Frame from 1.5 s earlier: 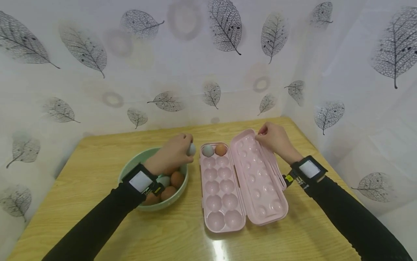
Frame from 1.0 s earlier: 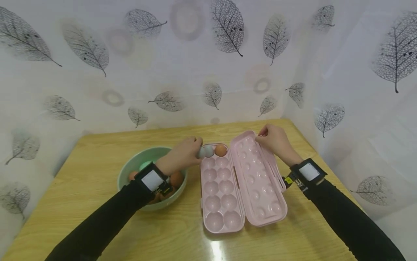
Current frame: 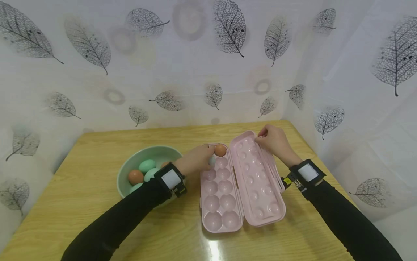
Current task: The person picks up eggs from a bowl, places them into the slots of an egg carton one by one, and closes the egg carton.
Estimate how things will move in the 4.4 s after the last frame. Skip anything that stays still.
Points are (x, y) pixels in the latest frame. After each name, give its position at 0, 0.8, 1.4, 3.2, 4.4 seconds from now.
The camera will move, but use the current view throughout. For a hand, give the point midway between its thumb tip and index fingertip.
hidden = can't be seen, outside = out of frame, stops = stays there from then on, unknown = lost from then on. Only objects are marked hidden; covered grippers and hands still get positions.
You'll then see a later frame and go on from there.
left hand: (213, 158) (211, 159) (210, 159) (181, 161) (170, 170)

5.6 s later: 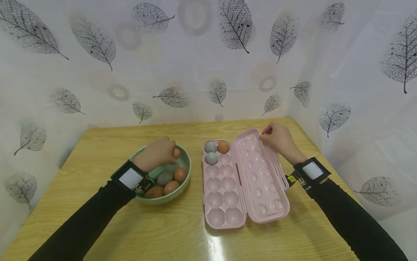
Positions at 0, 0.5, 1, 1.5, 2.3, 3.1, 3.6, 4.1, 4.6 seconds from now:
brown egg: (175, 153) (178, 152) (184, 146) (192, 145) (217, 148) (225, 150) (226, 158) stops
left hand: (172, 159) (175, 156) (184, 149) (194, 149) (215, 151) (223, 154) (226, 158) stops

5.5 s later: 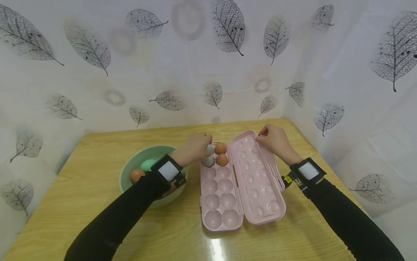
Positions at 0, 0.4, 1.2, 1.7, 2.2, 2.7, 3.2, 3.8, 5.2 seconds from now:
mint green egg: (149, 165) (149, 165) (149, 165) (149, 165) (150, 166) (149, 168) (149, 169) (150, 168) (166, 157)
left hand: (210, 149) (190, 151) (161, 157) (156, 163) (149, 169) (147, 170) (147, 171) (149, 172) (168, 159)

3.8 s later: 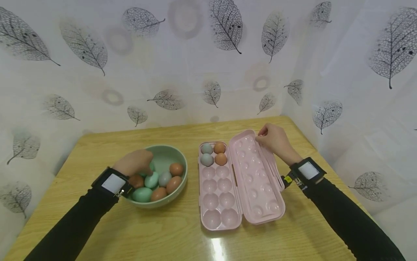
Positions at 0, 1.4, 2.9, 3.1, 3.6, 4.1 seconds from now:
mint green egg: (149, 167) (165, 156) (207, 164) (207, 164) (207, 167) (208, 171)
left hand: (147, 172) (166, 158) (207, 165) (208, 165) (208, 167) (208, 170)

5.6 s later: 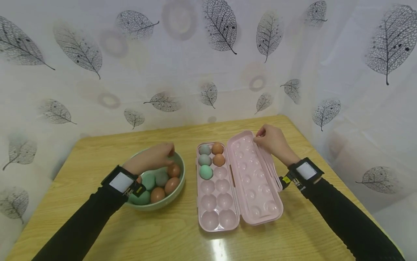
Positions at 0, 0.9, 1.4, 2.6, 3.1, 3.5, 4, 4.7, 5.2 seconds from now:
brown egg: (174, 170) (174, 169) (174, 168) (174, 168) (173, 158) (177, 155) (192, 156) (218, 164) (221, 171)
left hand: (173, 160) (174, 171) (176, 171) (176, 170) (174, 160) (179, 158) (195, 158) (219, 166) (221, 171)

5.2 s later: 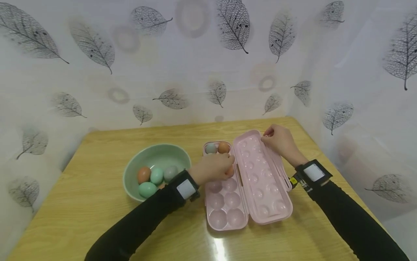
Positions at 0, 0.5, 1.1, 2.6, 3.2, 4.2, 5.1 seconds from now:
left hand: (228, 171) (229, 172) (231, 169) (188, 162) (174, 165) (173, 177) (174, 177)

